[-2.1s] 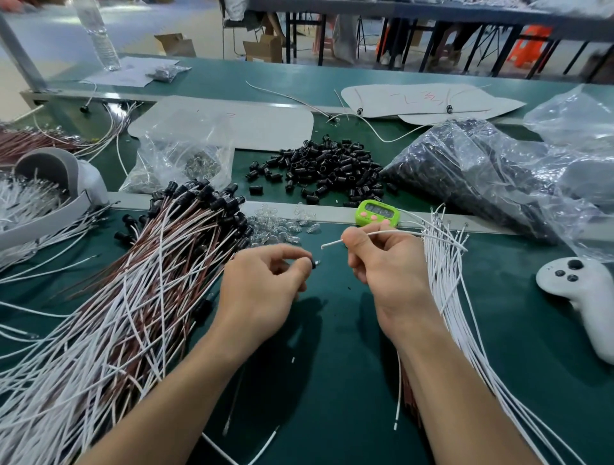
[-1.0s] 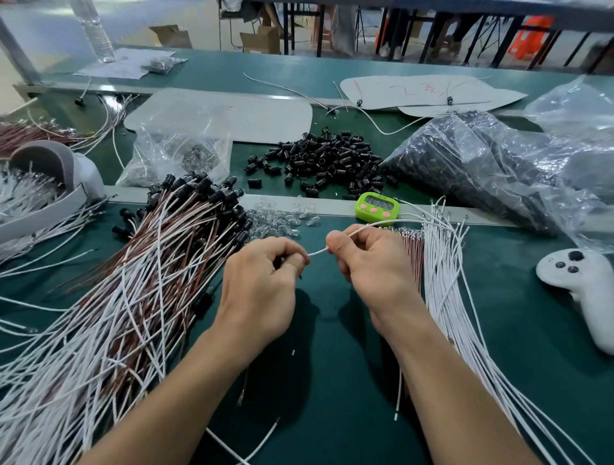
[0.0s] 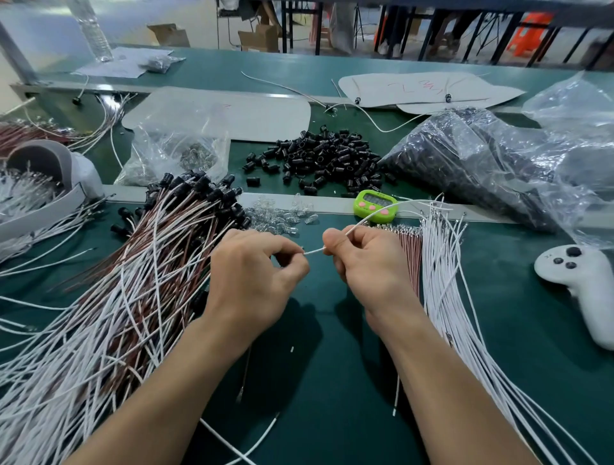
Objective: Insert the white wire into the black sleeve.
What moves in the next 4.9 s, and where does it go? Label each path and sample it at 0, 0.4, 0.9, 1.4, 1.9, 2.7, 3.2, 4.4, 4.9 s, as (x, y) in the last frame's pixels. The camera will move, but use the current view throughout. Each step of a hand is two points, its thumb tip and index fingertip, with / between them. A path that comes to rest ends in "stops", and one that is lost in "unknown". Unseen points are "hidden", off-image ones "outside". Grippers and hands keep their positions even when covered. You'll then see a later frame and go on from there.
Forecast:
white wire: (388, 206) (404, 209) (401, 216) (397, 220) (396, 224) (391, 229) (384, 227) (376, 223) (369, 229)
black sleeve: (298, 255) (293, 253) (298, 249) (312, 248) (316, 250) (312, 251) (314, 252) (311, 241) (320, 243)
brown wire: (249, 353) (256, 325) hidden hidden hidden hidden hidden hidden hidden
left hand: (302, 254)/(305, 259) (270, 235)/(268, 244) (299, 248)/(299, 244) (309, 252)/(315, 245) (315, 255)/(318, 246) (311, 255)/(313, 249) (310, 256)/(316, 247) (308, 246)/(308, 236) (296, 253)/(307, 232)
right hand: (323, 230)/(326, 256) (350, 215)/(352, 247) (348, 219)/(346, 245) (347, 218)/(345, 234) (329, 229)/(329, 249) (323, 235)/(324, 242) (313, 242)/(314, 249) (323, 246)/(319, 242) (322, 248)/(325, 242)

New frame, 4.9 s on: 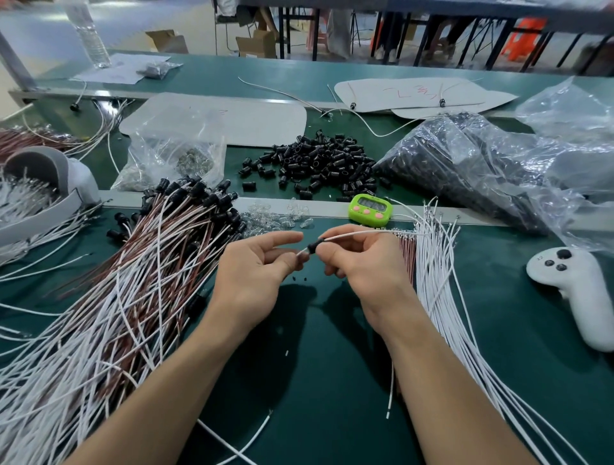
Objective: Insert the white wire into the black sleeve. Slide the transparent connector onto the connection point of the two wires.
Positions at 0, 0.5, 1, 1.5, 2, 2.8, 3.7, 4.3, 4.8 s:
white wire: (363, 232) (320, 244) (291, 309) (302, 306) (309, 288) (315, 325) (326, 367) (332, 372) (334, 373)
black sleeve: (314, 246) (368, 216) (291, 270) (297, 258) (303, 262) (326, 226) (285, 275) (289, 263) (294, 270)
brown wire: hidden (348, 307) (341, 334) (332, 344) (342, 336) (334, 311) (340, 336) (335, 329) (334, 349)
left hand: (291, 257)/(302, 236) (241, 270)/(267, 262) (283, 236)/(290, 239) (285, 240)/(294, 237) (264, 233)/(267, 228) (308, 339)/(312, 341) (280, 246)/(287, 223) (280, 243)/(274, 223) (289, 244)/(275, 240)
right hand: (316, 251)/(319, 246) (364, 216)/(361, 213) (293, 290)/(287, 276) (299, 269)/(299, 258) (304, 269)/(301, 262) (323, 234)/(324, 225) (291, 285)/(281, 273) (298, 278)/(293, 266) (294, 288)/(288, 276)

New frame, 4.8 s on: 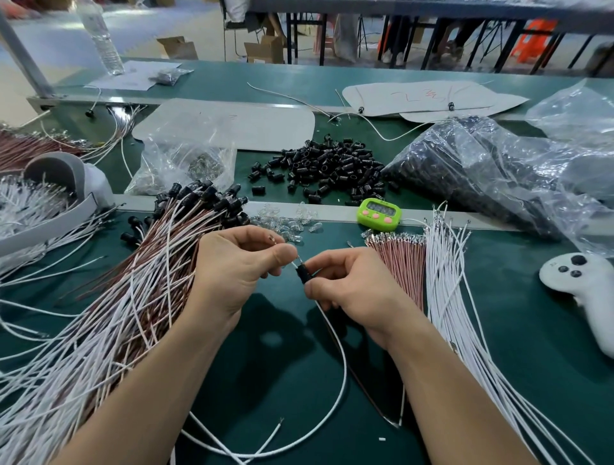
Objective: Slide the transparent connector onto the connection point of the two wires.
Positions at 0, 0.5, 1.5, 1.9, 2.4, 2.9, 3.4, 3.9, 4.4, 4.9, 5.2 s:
white wire: (344, 379) (346, 380) (346, 389) (344, 382) (335, 378) (338, 378) (340, 380) (334, 380) stops
black sleeve: (304, 274) (306, 274) (305, 270) (307, 261) (303, 249) (305, 255) (303, 257) (294, 256) (299, 258) (299, 259) (304, 256)
brown wire: (343, 355) (342, 353) (344, 352) (341, 344) (328, 338) (332, 342) (333, 345) (327, 344) (319, 341) stops
left hand: (299, 249)/(286, 245) (286, 244)/(286, 240) (302, 259)/(300, 254) (314, 261)/(307, 247) (307, 255)/(311, 245) (304, 245)/(306, 234) (300, 243)/(307, 238) (293, 240)/(298, 239) (300, 241)/(302, 239) (299, 241)/(302, 240) (303, 255)/(304, 244)
right hand: (304, 292)/(298, 280) (307, 292)/(301, 279) (304, 283)/(300, 268) (301, 275)/(301, 261) (297, 266)/(313, 257) (302, 273)/(312, 261) (298, 270)/(305, 265) (289, 269)/(299, 272) (305, 272)/(303, 277) (303, 273)/(299, 282) (303, 268)/(301, 278)

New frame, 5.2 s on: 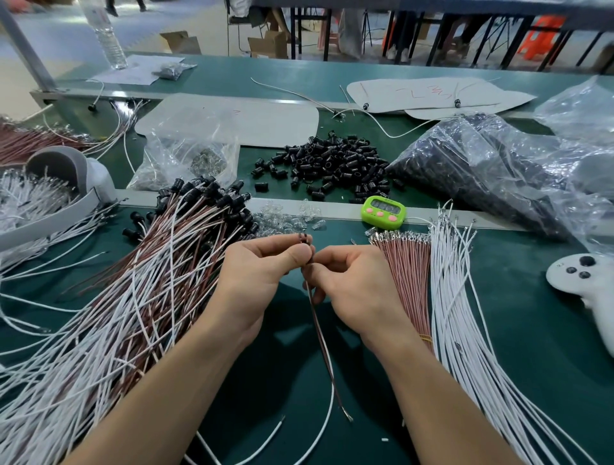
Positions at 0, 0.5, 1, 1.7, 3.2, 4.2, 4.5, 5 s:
white wire: (333, 379) (330, 381) (326, 378) (314, 368) (303, 396) (295, 397) stops
black sleeve: (307, 254) (305, 256) (306, 254) (288, 253) (314, 279) hidden hidden (310, 276)
brown wire: (320, 338) (315, 340) (314, 337) (298, 336) (285, 362) (278, 364) stops
left hand: (306, 252)/(307, 242) (304, 249)/(307, 240) (305, 249)/(309, 242) (291, 246)/(292, 238) (321, 274)/(327, 267) (316, 266)/(323, 269) (320, 265)/(327, 259) (315, 268)/(326, 270)
right hand: (306, 266)/(303, 276) (305, 268)/(301, 277) (306, 264)/(303, 273) (307, 237)/(305, 240) (330, 272)/(329, 272) (326, 273)/(324, 267) (324, 268)/(329, 274) (330, 263)/(332, 260)

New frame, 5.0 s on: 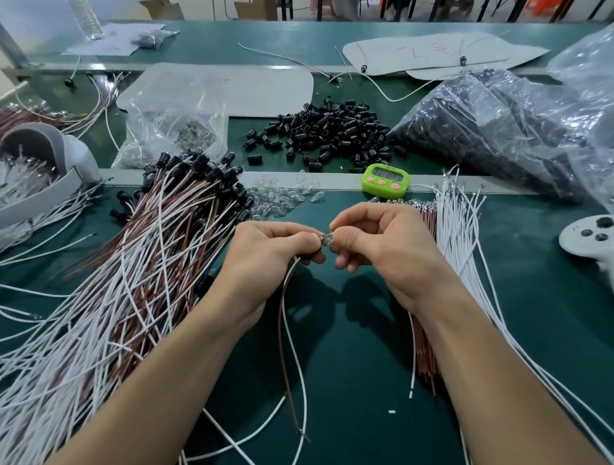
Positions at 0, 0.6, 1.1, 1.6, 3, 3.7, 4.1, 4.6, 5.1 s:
white wire: (300, 372) (299, 374) (297, 377) (307, 372) (316, 372) (308, 374) (303, 375) (305, 377) (313, 372)
brown wire: (280, 340) (280, 347) (275, 348) (289, 345) (306, 350) (294, 355) (290, 356) (293, 358) (301, 353)
left hand: (316, 242)/(328, 244) (321, 247)/(328, 247) (319, 252)/(330, 250) (314, 243)/(323, 244) (321, 243)/(325, 247) (321, 250)/(331, 249) (327, 246)/(333, 232) (329, 251)/(333, 237) (330, 249)/(328, 241)
right hand: (332, 236)/(334, 233) (325, 239)/(332, 243) (324, 243)/(327, 248) (339, 225)/(337, 223) (339, 230)/(338, 226) (339, 236)/(331, 236) (334, 231)/(327, 232) (329, 231)/(323, 228) (331, 240)/(326, 235)

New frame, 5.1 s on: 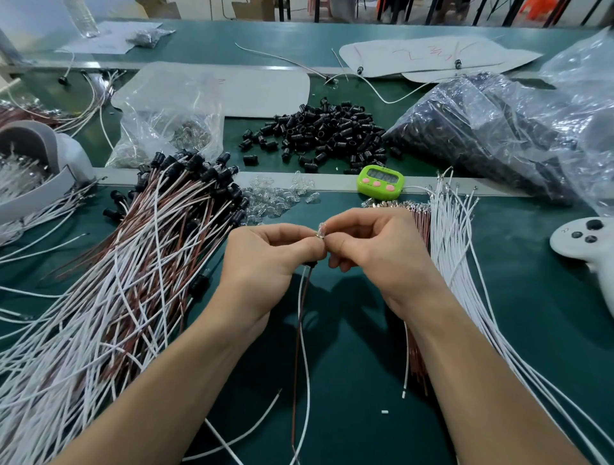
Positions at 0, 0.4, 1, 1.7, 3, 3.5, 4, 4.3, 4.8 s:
white wire: (307, 372) (310, 372) (319, 373) (318, 375) (315, 388) (315, 375) (299, 370) (306, 365) (310, 360)
black sleeve: (310, 261) (314, 260) (319, 259) (318, 265) (319, 279) (325, 248) (322, 247) (325, 240) (331, 237)
brown wire: (296, 353) (302, 352) (314, 350) (311, 356) (309, 369) (290, 342) (271, 325) (259, 314) (266, 297)
transparent connector: (320, 230) (318, 230) (319, 228) (319, 234) (326, 245) (339, 226) (339, 229) (346, 222) (355, 214)
left hand: (326, 249)/(323, 241) (324, 249)/(317, 242) (329, 247)/(321, 244) (328, 255)/(321, 251) (334, 271)/(325, 262) (332, 267)/(329, 260) (330, 268)/(327, 253) (329, 253)/(327, 245) (318, 249)/(326, 255)
right hand: (327, 241)/(321, 235) (321, 246)/(321, 241) (321, 243)/(324, 243) (319, 252)/(322, 249) (320, 262)/(316, 247) (328, 243)/(331, 230) (333, 247)/(323, 232) (332, 237)/(330, 228) (340, 230)/(341, 222)

